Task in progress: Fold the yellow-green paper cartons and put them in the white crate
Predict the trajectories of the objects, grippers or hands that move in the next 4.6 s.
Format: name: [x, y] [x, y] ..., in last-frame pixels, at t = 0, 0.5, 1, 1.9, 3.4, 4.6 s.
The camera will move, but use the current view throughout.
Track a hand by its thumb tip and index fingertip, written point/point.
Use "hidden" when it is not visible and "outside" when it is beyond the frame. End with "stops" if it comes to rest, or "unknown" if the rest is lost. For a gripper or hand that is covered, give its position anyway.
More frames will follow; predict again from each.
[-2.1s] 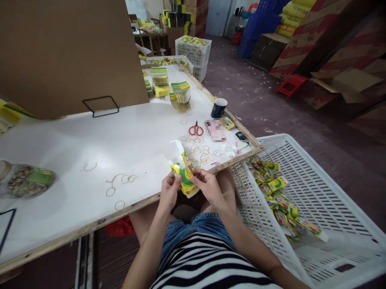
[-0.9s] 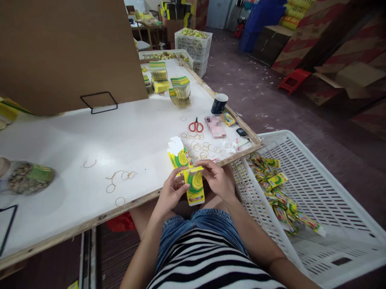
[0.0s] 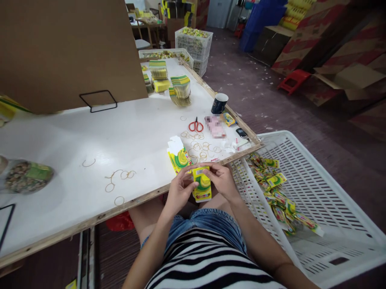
yellow-green paper carton: [179, 157] [187, 163] [188, 177] [191, 185] [220, 167] hidden
yellow-green paper carton: hidden hidden hidden [176, 157] [176, 157] [186, 174]
left hand: [199, 181]/[196, 167] [186, 176]/[185, 162] [186, 176]/[190, 166] [190, 184]/[185, 167] [192, 178]/[188, 163] [182, 175]/[187, 163]
right hand: [204, 169]/[201, 166] [198, 163]/[199, 158] [195, 173]/[193, 170] [198, 177]/[196, 165] [235, 165]/[234, 161] [190, 172]/[191, 167]

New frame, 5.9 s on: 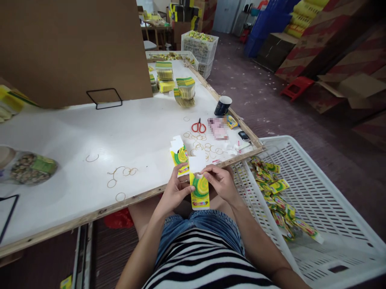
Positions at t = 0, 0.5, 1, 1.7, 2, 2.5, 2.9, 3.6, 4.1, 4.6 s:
yellow-green paper carton: [199, 187] [198, 183] [199, 181] [259, 154] hidden hidden hidden hidden hidden hidden
yellow-green paper carton: [180, 157] [180, 157] [180, 157] [180, 157] [180, 157] [183, 157] [184, 160] [186, 171] [191, 178] [196, 187]
left hand: [196, 188]/[190, 167] [196, 182]/[193, 169] [197, 181]/[196, 166] [192, 172]/[190, 159] [187, 176]/[186, 163] [185, 175]/[185, 163] [177, 170]/[171, 159] [184, 168]/[184, 165] [189, 179]/[183, 162] [194, 184]/[190, 167]
right hand: [204, 174]/[202, 173] [205, 175]/[200, 168] [200, 178]/[201, 167] [253, 164]/[251, 161] [200, 164]/[200, 160] [192, 164]/[191, 161] [192, 163]/[193, 161] [190, 173]/[190, 172] [194, 173]/[195, 160] [203, 166]/[200, 162]

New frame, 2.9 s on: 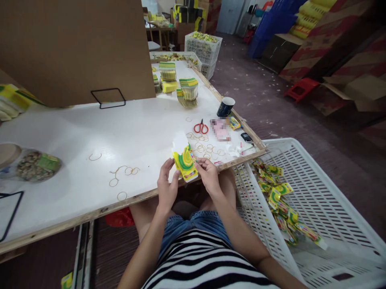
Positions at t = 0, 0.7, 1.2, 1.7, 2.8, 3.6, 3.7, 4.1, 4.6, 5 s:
yellow-green paper carton: [186, 161] [188, 172] [193, 179] [198, 188] [218, 167] hidden hidden hidden hidden hidden
yellow-green paper carton: hidden hidden [181, 155] [181, 155] [181, 155] [186, 173] [186, 177] [184, 180] [189, 183] [192, 195]
left hand: [179, 170]/[173, 160] [186, 168]/[186, 166] [191, 180]/[185, 163] [196, 185]/[192, 168] [195, 174]/[187, 161] [180, 172]/[181, 163] [182, 175]/[185, 164] [185, 175]/[187, 168] [190, 185]/[185, 167] [195, 194]/[190, 183]
right hand: [194, 164]/[195, 162] [191, 174]/[192, 173] [196, 175]/[197, 161] [205, 167]/[202, 163] [235, 165]/[235, 160] [196, 172]/[199, 167] [194, 175]/[195, 171] [191, 180]/[192, 177] [197, 179]/[198, 166] [200, 178]/[199, 183]

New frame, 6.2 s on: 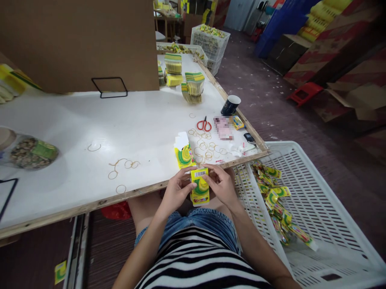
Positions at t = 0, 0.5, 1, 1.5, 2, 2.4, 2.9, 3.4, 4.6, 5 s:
yellow-green paper carton: [200, 186] [276, 177] hidden hidden hidden hidden hidden hidden hidden hidden
yellow-green paper carton: [185, 153] [185, 153] [186, 158] [186, 171] [192, 183] [195, 191] [194, 184] [195, 187] hidden hidden
yellow-green paper carton: hidden hidden hidden hidden [182, 152] [182, 152] [182, 152] [182, 152] [183, 153] [182, 166]
left hand: [200, 184]/[198, 170] [189, 178]/[188, 164] [178, 170]/[178, 163] [185, 173]/[189, 168] [192, 184]/[186, 166] [194, 189]/[188, 165] [194, 184]/[191, 170] [195, 184]/[190, 170] [185, 176]/[187, 165] [176, 168]/[179, 160]
right hand: [201, 178]/[200, 168] [207, 165]/[209, 158] [195, 167]/[197, 163] [194, 176]/[193, 175] [198, 178]/[198, 165] [202, 173]/[202, 166] [197, 178]/[197, 168] [200, 174]/[198, 168] [192, 161]/[192, 160] [191, 169]/[192, 165]

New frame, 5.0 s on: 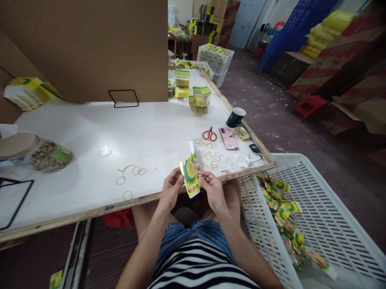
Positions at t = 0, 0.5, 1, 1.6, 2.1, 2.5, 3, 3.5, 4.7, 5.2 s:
yellow-green paper carton: [191, 173] [191, 176] [198, 189] [200, 188] [200, 189] [202, 192] [286, 172] hidden hidden hidden
yellow-green paper carton: hidden hidden [191, 159] [191, 159] [191, 159] [191, 159] [191, 159] [189, 161] [186, 170] [193, 171]
left hand: [185, 176]/[187, 168] [189, 177]/[189, 171] [196, 190]/[193, 174] [198, 189]/[196, 173] [199, 190]/[198, 173] [201, 191]/[199, 174] [195, 181]/[193, 166] [193, 182]/[191, 167] [178, 169]/[178, 174] [181, 169]/[181, 170]
right hand: [198, 177]/[199, 174] [198, 181]/[198, 182] [203, 182]/[201, 172] [206, 180]/[203, 173] [201, 186]/[198, 171] [205, 181]/[201, 172] [225, 171]/[225, 167] [199, 169]/[197, 165] [194, 185]/[192, 173] [198, 179]/[198, 185]

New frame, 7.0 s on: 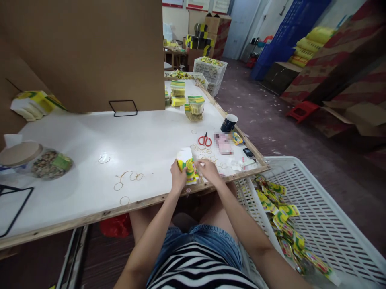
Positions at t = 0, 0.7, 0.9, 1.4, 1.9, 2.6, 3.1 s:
yellow-green paper carton: [187, 166] [187, 166] [191, 167] [191, 181] [193, 179] [196, 197] [194, 194]
left hand: [188, 167]/[181, 159] [189, 170]/[179, 159] [188, 168]/[176, 158] [188, 183]/[194, 177] [192, 180]/[180, 166] [195, 197]/[191, 176] [193, 195]/[193, 178]
right hand: [197, 163]/[196, 164] [194, 170]/[192, 164] [199, 167]/[197, 164] [197, 178]/[196, 175] [197, 179]/[200, 175] [201, 180]/[201, 168] [196, 188]/[195, 177]

